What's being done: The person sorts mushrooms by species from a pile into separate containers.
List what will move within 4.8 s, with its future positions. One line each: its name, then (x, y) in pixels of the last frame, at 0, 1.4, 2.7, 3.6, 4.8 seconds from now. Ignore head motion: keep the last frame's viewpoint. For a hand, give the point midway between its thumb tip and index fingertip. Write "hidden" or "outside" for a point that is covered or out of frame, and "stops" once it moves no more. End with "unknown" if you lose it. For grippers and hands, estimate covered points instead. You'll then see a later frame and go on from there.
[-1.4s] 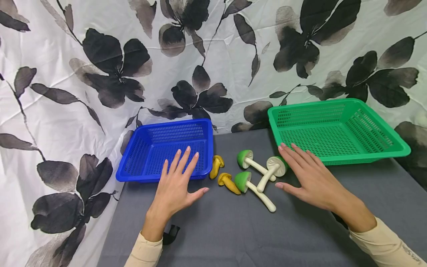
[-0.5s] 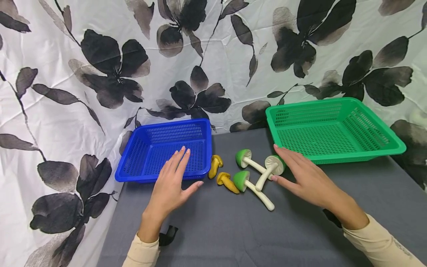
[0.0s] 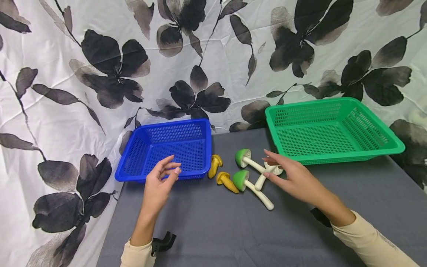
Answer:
small yellow toy mushroom: (227, 182) (227, 182) (227, 182) (222, 194) (222, 190)
left hand: (181, 162) (151, 180) (143, 174) stops
right hand: (269, 163) (237, 168) (225, 179) (225, 191) (226, 186)

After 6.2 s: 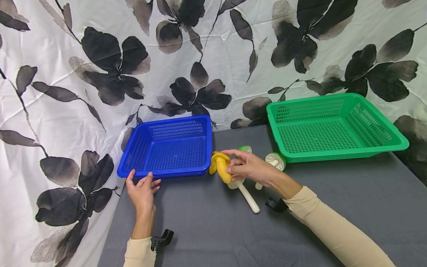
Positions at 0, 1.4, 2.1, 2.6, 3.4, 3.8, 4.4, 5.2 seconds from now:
small yellow toy mushroom: (222, 168) (215, 147) (209, 142) (206, 141) (202, 137) (199, 133) (188, 163) (188, 163)
right hand: (227, 161) (219, 141) (213, 138) (210, 137) (205, 133) (202, 131) (211, 134) (221, 144)

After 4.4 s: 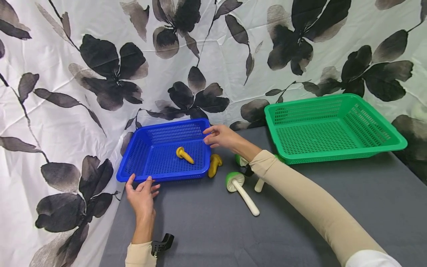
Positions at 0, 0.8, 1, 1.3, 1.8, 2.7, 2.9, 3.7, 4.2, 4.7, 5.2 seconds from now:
small yellow toy mushroom: (214, 165) (214, 165) (214, 165) (214, 165) (214, 166) (213, 171) (213, 172) (216, 177) (219, 170) (222, 166) (227, 161)
right hand: (209, 137) (219, 147) (219, 149) (218, 153) (221, 160) (219, 163) (219, 164) (220, 167) (221, 161) (224, 158) (225, 152)

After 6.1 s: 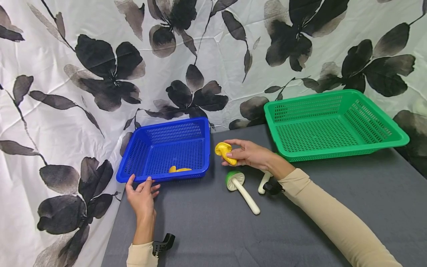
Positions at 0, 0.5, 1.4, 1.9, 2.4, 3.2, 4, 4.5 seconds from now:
small yellow toy mushroom: (225, 153) (225, 151) (218, 143) (214, 141) (210, 138) (203, 135) (198, 135) (177, 143)
right hand: (230, 148) (230, 148) (225, 140) (222, 139) (218, 136) (211, 133) (205, 133) (206, 138)

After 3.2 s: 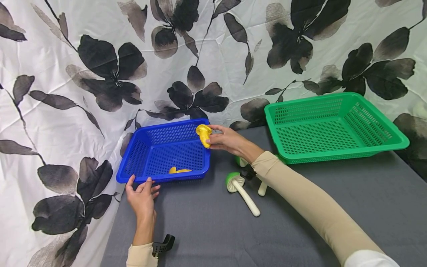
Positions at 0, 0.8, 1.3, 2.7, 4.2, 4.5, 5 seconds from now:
small yellow toy mushroom: (204, 136) (198, 136) (178, 143) stops
left hand: (145, 176) (145, 177) (144, 176) (167, 162) (208, 167) (210, 170) (217, 174)
right hand: (212, 134) (206, 134) (207, 139) (251, 137) (349, 139) (364, 141) (378, 144)

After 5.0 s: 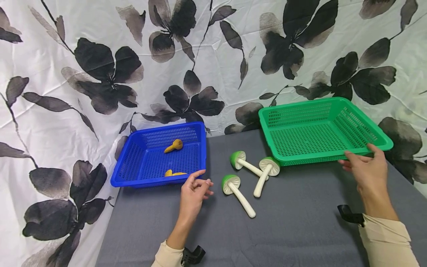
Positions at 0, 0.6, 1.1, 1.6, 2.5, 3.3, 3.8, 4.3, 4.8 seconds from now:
green-capped toy mushroom with long white stem: (238, 194) (238, 194) (238, 194) (238, 194) (238, 192) (234, 194) (234, 186) (236, 173) (238, 165)
left hand: (213, 176) (224, 182) (231, 187) (235, 189) (244, 192) (241, 191) (240, 183) (241, 171) (243, 163)

